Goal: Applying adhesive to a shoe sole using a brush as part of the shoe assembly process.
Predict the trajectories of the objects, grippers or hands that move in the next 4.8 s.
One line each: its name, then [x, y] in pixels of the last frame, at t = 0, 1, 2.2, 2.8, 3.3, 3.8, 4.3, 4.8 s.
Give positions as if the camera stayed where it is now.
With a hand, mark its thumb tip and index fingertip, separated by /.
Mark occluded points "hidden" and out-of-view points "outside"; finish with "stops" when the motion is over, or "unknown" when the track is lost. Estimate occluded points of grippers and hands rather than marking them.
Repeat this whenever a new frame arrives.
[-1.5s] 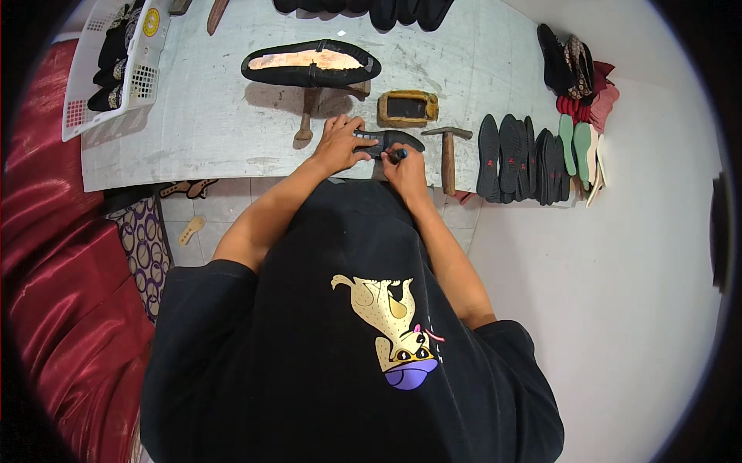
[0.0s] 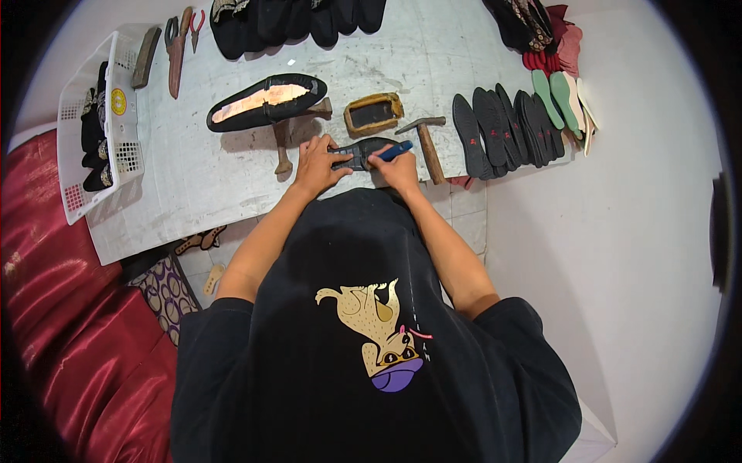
blue-handled glue brush: [388, 154] [377, 148] [384, 159] [425, 139] [398, 153] [372, 152] [379, 156] [376, 164]
right hand: [370, 157]/[375, 157] [368, 144]/[374, 142] [373, 158]/[377, 156] [410, 136]/[415, 140] [385, 152]/[390, 151] [362, 148]/[367, 148] [370, 151]/[374, 149] [370, 162]/[373, 159]

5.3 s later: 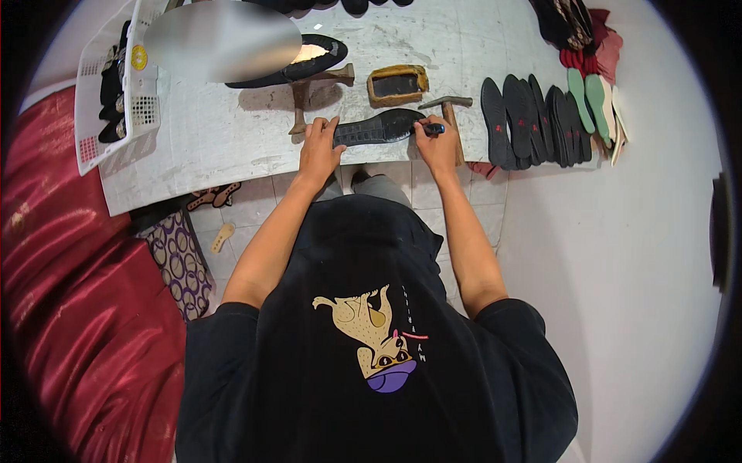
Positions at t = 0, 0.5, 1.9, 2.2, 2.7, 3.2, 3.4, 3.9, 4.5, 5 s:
blue-handled glue brush: [429, 128] [420, 149] [389, 156] [376, 158] [410, 157] [389, 155] [379, 157] [358, 161] [401, 151] [402, 125]
left hand: [343, 148]/[337, 119] [313, 167]/[334, 139] [302, 175]/[329, 142] [302, 174]/[330, 144] [302, 176]/[330, 144] [302, 175]/[330, 144] [301, 176]/[330, 144] [302, 176]/[329, 145] [309, 170]/[326, 143] [317, 155]/[322, 145]
right hand: [416, 125]/[422, 124] [409, 138]/[413, 143] [380, 144]/[382, 149] [367, 147]/[370, 153] [395, 143]/[400, 148] [379, 143]/[381, 149] [369, 146]/[371, 151] [347, 149]/[348, 155] [389, 145]/[394, 144] [388, 126]/[395, 129]

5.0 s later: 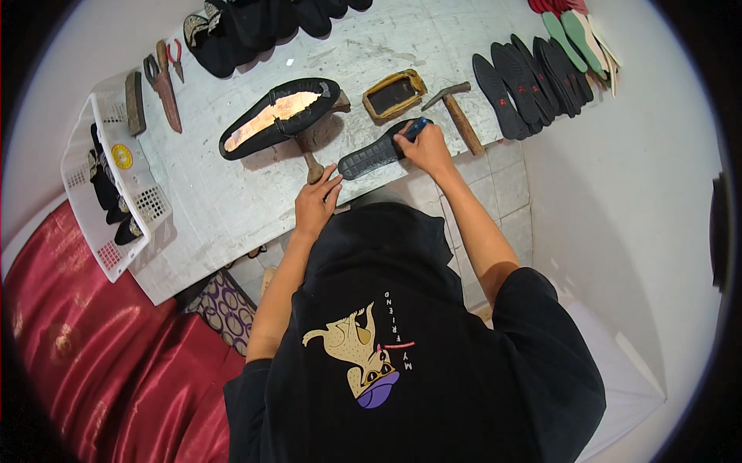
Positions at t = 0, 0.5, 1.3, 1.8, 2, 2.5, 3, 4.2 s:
blue-handled glue brush: [410, 131] [422, 120] [406, 128] [385, 140] [415, 120] [371, 145] [355, 161] [368, 150]
left hand: [339, 188]/[339, 176] [345, 179]/[337, 173] [344, 173]/[340, 171] stops
right hand: [397, 137]/[405, 137] [402, 122]/[410, 125] [387, 126]/[397, 133] [369, 140]/[380, 143] [394, 118]/[406, 125] [356, 145]/[366, 144] [364, 162]/[361, 153] [350, 155]/[362, 154]

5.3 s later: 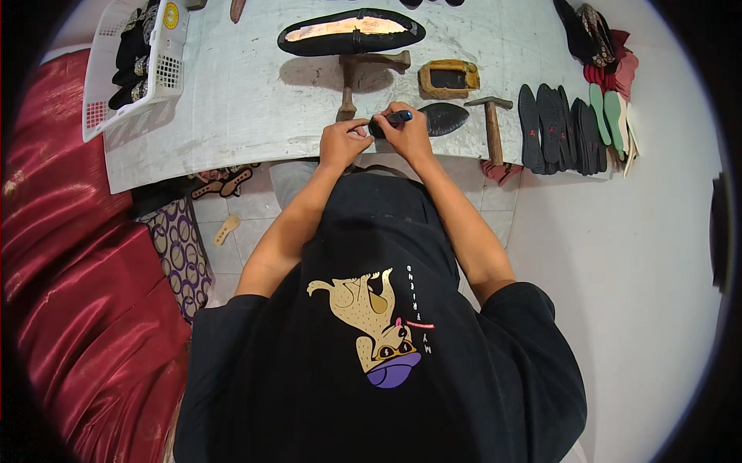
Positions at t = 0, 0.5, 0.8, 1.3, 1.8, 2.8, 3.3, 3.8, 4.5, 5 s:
blue-handled glue brush: [392, 119] [402, 108] [393, 114] [398, 110] [401, 102] [393, 125] [391, 127] [417, 130] [433, 132] [397, 126]
right hand: [378, 118]/[387, 118] [382, 111]/[392, 113] [376, 119]/[386, 119] [380, 112]/[390, 113] [382, 108]/[391, 110] [378, 132]/[389, 130] [376, 131]/[385, 127] [398, 131]/[408, 129] [413, 130]/[420, 131] [384, 124]/[388, 122]

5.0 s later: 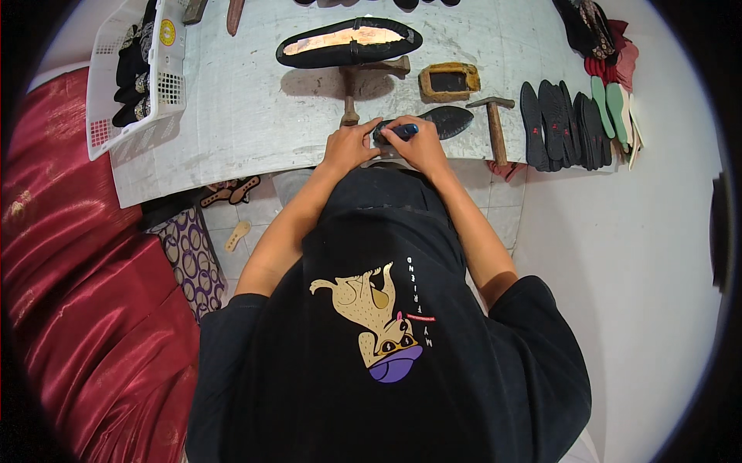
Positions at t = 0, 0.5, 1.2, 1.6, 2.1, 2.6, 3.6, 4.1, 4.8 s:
blue-handled glue brush: [400, 132] [447, 125] [464, 122] [445, 119] [446, 115] [448, 120] [437, 131] [427, 133] [415, 125]
right hand: [386, 131]/[390, 128] [431, 121]/[435, 121] [446, 119]/[454, 120] [431, 116]/[438, 117] [432, 112]/[439, 113] [431, 120]/[436, 121] [423, 132]/[431, 133] [415, 136]/[424, 135] [403, 124]/[411, 124]

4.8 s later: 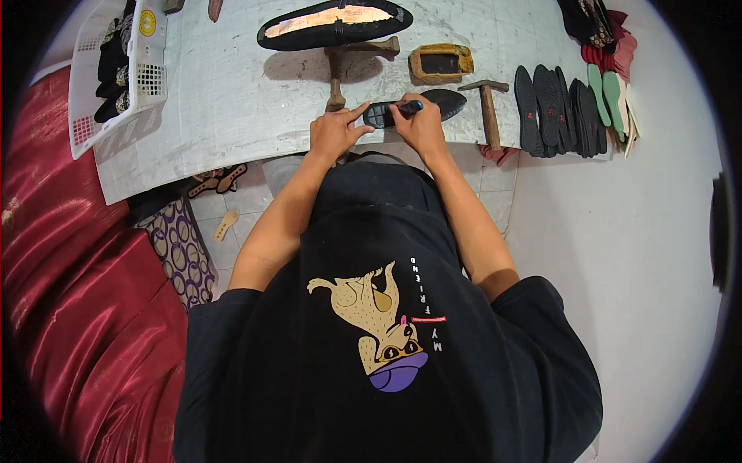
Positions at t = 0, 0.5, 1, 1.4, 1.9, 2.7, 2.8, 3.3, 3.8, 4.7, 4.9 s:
blue-handled glue brush: [405, 109] [401, 107] [397, 104] [400, 106] [386, 110] [428, 105] [419, 105] [402, 100] [439, 132] [444, 66] [442, 71]
left hand: [374, 131]/[368, 105] [375, 131]/[369, 105] [373, 131]/[367, 104] [373, 130]/[367, 103] [370, 127]/[366, 103] [372, 131]/[364, 105] [373, 131]/[364, 105] [368, 130]/[360, 106] [364, 131]/[361, 106] [395, 91]/[388, 56] [381, 101]/[372, 72]
right hand: [391, 107]/[400, 107] [386, 104]/[395, 105] [382, 103]/[392, 104] [386, 108]/[394, 109] [376, 115]/[383, 111] [420, 103]/[426, 99] [408, 101]/[414, 96] [389, 99]/[397, 100] [424, 123]/[431, 126] [446, 66]/[443, 64] [450, 84]/[450, 70]

